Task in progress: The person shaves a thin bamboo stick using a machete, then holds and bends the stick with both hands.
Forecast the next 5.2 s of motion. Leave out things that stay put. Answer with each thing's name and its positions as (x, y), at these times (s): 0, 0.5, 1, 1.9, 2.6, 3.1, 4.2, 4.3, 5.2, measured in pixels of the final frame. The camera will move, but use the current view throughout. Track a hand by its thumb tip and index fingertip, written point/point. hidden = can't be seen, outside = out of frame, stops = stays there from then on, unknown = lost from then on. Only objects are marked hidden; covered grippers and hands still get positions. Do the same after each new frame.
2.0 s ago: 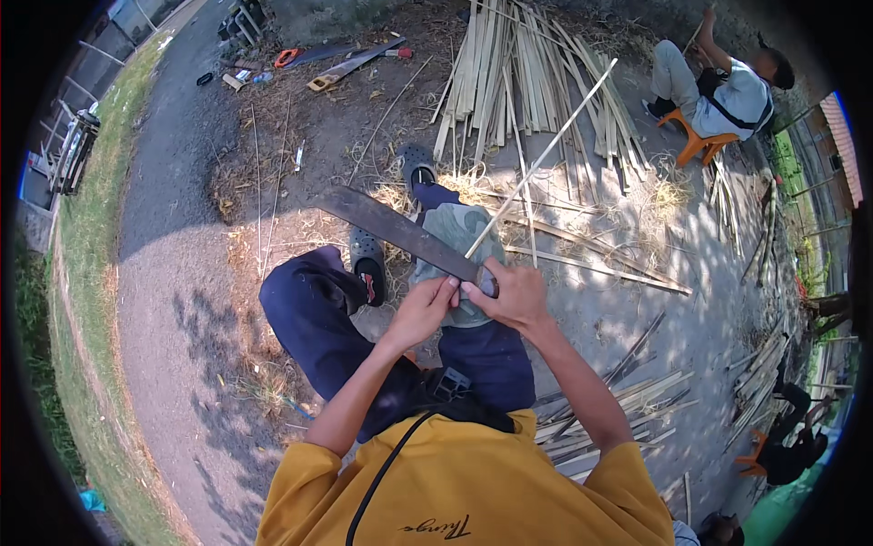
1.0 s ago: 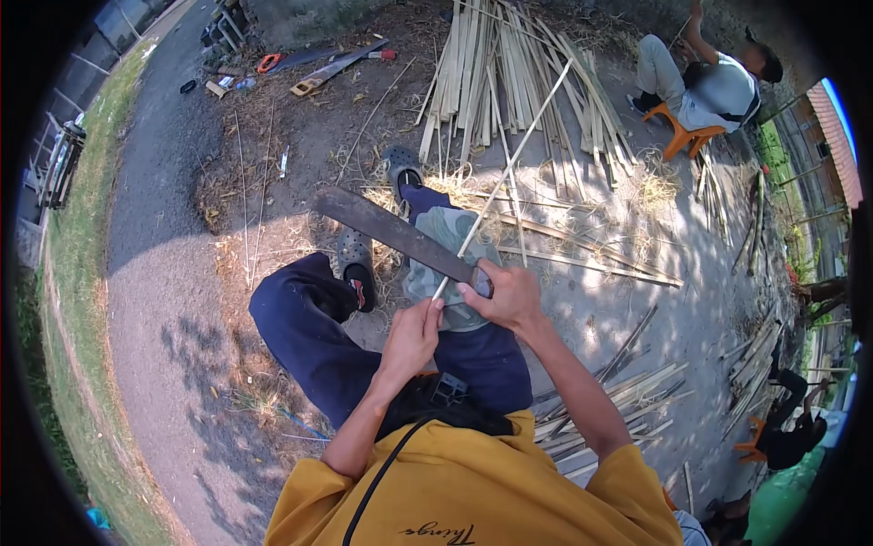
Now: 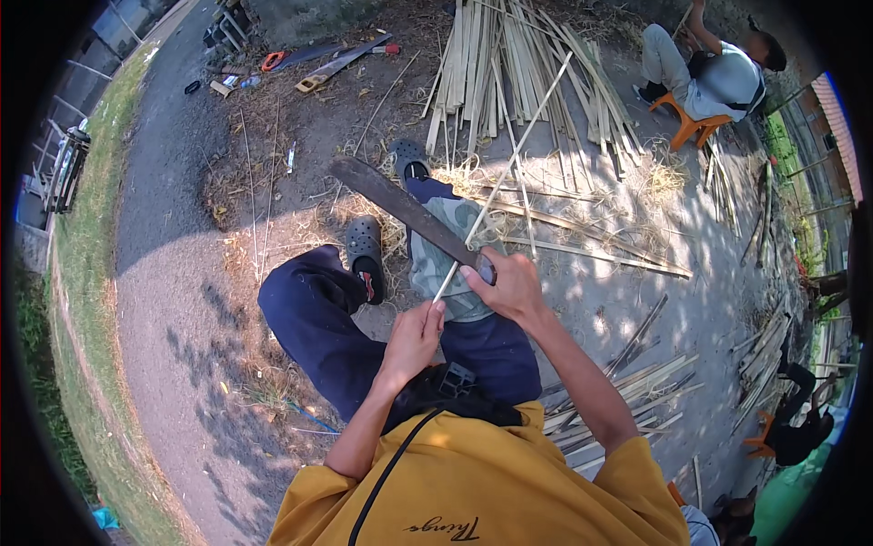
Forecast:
dark steel machete: (412, 214) (396, 231) (405, 226) (423, 208) (404, 227) (383, 255) (415, 215) stops
thin bamboo stick: (503, 176) (501, 166) (499, 175) (490, 187) (496, 190) (502, 195) (481, 219) (478, 221) (473, 235)
left hand: (442, 300)/(436, 323) (442, 288)/(437, 310) (445, 293)/(440, 316) (433, 305)/(429, 322) (434, 314)/(433, 332) (435, 322)/(432, 342) (411, 359)/(407, 381) (410, 362)/(407, 384) (404, 378)/(401, 399)
right hand: (462, 269)/(478, 258) (458, 277)/(477, 271) (463, 273)/(481, 266) (466, 270)/(485, 267) (459, 281)/(478, 270) (454, 291)/(474, 273) (466, 274)/(479, 259) stops

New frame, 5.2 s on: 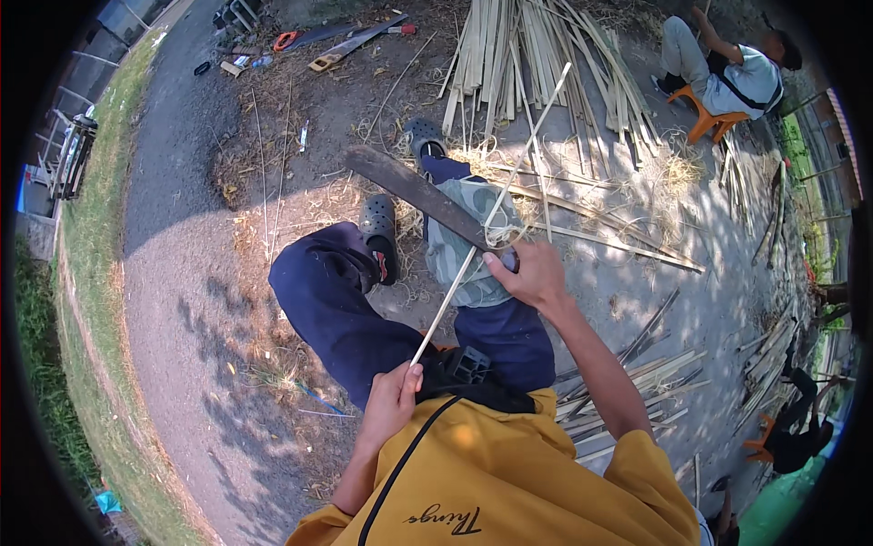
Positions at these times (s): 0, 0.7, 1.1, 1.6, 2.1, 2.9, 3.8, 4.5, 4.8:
dark steel machete: (431, 201) (418, 216) (425, 207) (448, 188) (410, 256) (416, 223) (427, 209) (427, 216) (414, 223)
thin bamboo stick: (491, 216) (488, 213) (495, 220) (508, 194) (488, 209) (491, 212) (489, 223) (497, 214) (490, 210)
left hand: (417, 362)/(413, 383) (409, 355)/(404, 379) (410, 362)/(405, 378) (423, 323)/(425, 331) (462, 264)/(463, 274) (456, 270)/(455, 281) (461, 272)/(465, 283) (453, 293)/(455, 300) (456, 280)/(455, 285)
right hand: (484, 256)/(501, 247) (480, 261)/(500, 247) (484, 259)/(502, 246) (493, 256)/(508, 252) (491, 285)/(505, 261) (483, 272)/(496, 249) (485, 263)/(496, 243) (486, 266)/(500, 253) (480, 268)/(496, 253)

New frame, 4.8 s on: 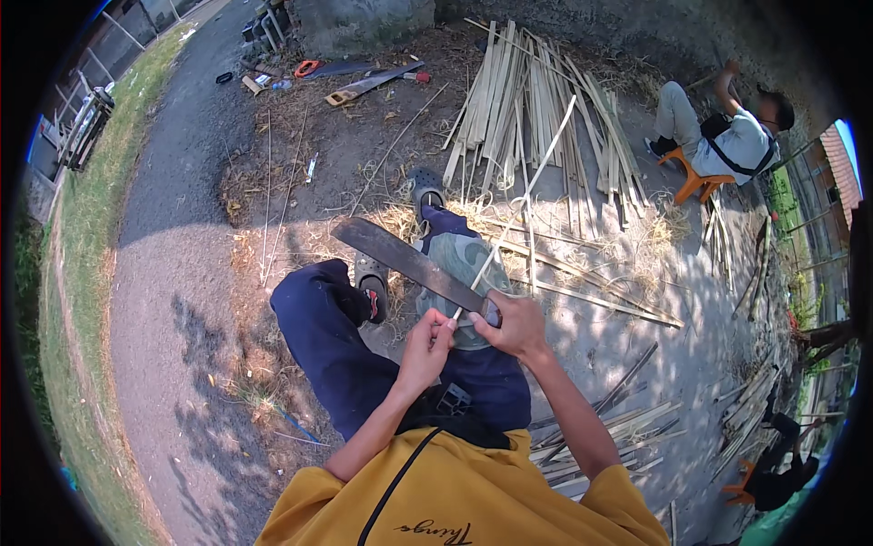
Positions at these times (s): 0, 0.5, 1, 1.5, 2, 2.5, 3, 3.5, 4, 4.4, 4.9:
dark steel machete: (416, 266) (430, 255) (418, 267) (435, 255) (424, 263) (420, 263) (420, 262) (414, 280) (420, 266) (428, 259) (428, 261)
thin bamboo stick: (487, 262) (485, 273) (486, 283) (474, 297) (482, 269) (486, 265) (484, 267) (480, 270) (477, 274) (471, 280) (476, 283)
left hand: (449, 323)/(447, 327) (449, 330)/(446, 337) (441, 348)/(439, 354) (420, 371)/(419, 379) (453, 309)/(455, 314) (451, 318)/(453, 324) (447, 323)/(450, 330) (446, 320)/(452, 328) (445, 325)/(450, 335) (433, 341)/(435, 352) (429, 350)/(430, 361)

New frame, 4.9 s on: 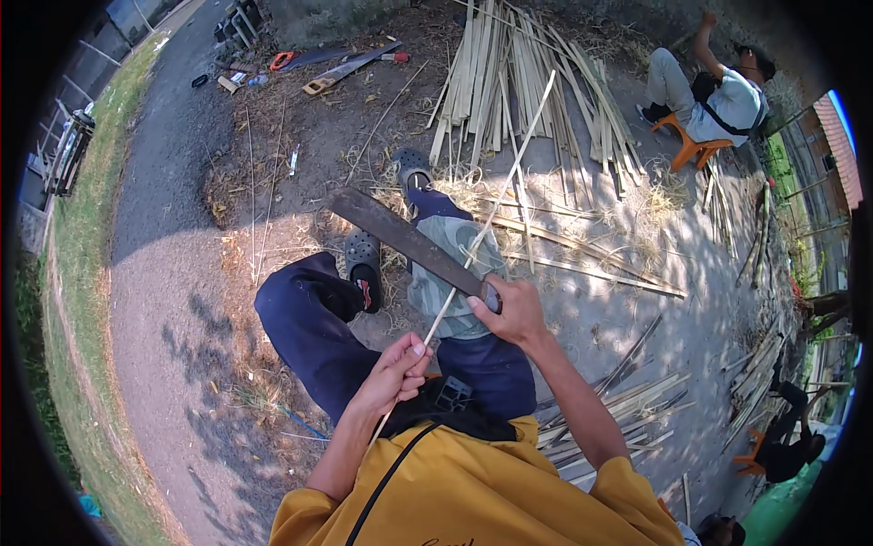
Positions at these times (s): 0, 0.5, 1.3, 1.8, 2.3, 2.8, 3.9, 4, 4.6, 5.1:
dark steel machete: (415, 246) (405, 250) (424, 235) (429, 231) (433, 229) (436, 232) (441, 230) (443, 229) (446, 222) (430, 222)
thin bamboo stick: (467, 265) (465, 272) (457, 307) (455, 309) (453, 302) (463, 285) (475, 279) (469, 286) (445, 310) (451, 301)
left hand: (423, 341)/(425, 351) (418, 346)/(420, 354) (408, 379)/(408, 388) (394, 384)/(392, 392) (442, 324)/(446, 331) (443, 313)/(450, 319) (453, 312)/(461, 322) (452, 312)/(460, 322) (435, 329)/(441, 341) (436, 324)/(443, 334)
right hand: (470, 297)/(485, 288) (466, 305)/(483, 289) (477, 291)/(494, 287) (480, 288)/(495, 282) (475, 287)/(492, 274) (481, 292)/(496, 285) (482, 285)/(496, 283) (484, 285)/(498, 281) (486, 275)/(504, 269) (476, 279)/(496, 277)

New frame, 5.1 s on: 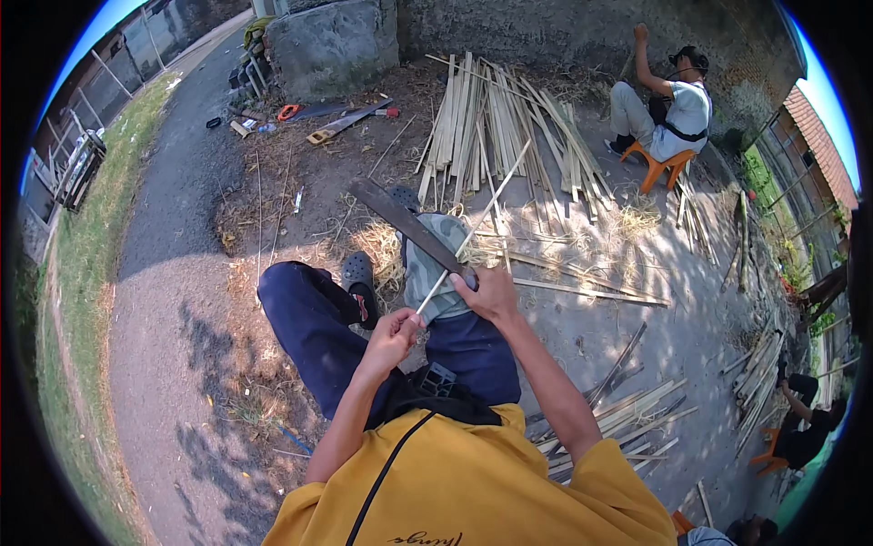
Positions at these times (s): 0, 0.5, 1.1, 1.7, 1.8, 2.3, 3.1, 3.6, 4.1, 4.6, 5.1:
dark steel machete: (415, 231) (405, 238) (423, 227) (423, 226) (416, 233) (404, 242) (430, 221) (433, 222) (418, 236) (409, 252) (413, 247)
thin bamboo stick: (432, 292) (436, 283) (416, 312) (416, 315) (424, 302) (430, 299) (412, 324) (404, 338) (451, 274) (458, 260) (422, 321)
left hand: (420, 312)/(427, 323) (414, 311)/(419, 324) (407, 327)/(410, 338) (404, 333)/(408, 343) (409, 323)/(413, 335) (416, 322)/(419, 331) (397, 350)/(402, 361) (375, 375)/(380, 386) (434, 292)/(442, 305) (436, 293)/(442, 310) (378, 376)/(382, 391)

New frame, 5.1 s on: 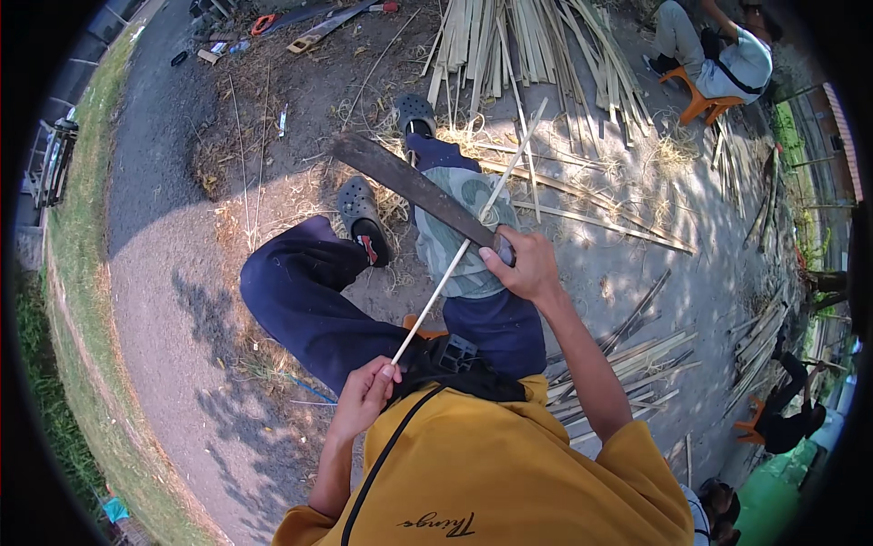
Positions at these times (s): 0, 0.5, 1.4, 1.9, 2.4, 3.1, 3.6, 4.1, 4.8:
dark steel machete: (424, 194) (405, 217) (420, 190) (440, 169) (435, 172) (441, 169) (438, 171) (436, 171) (464, 158)
thin bamboo stick: (439, 289) (480, 231) (459, 254) (413, 325) (416, 323) (379, 352) (374, 344) (372, 346) (330, 328)
left hand: (392, 361)/(398, 377) (450, 260)/(457, 280) (424, 316)/(431, 334) (369, 389)/(374, 401) (361, 396)/(367, 409) (309, 429)/(314, 443) (299, 415)/(302, 432) (298, 417)/(300, 433) (252, 446)/(258, 459)
right hand: (481, 248)/(496, 240) (479, 262)/(496, 249) (474, 249)/(491, 245) (482, 236)/(491, 231) (482, 239)/(494, 227) (480, 236)/(496, 234) (481, 239)/(498, 235) (479, 239)/(499, 242) (492, 231)/(505, 234)

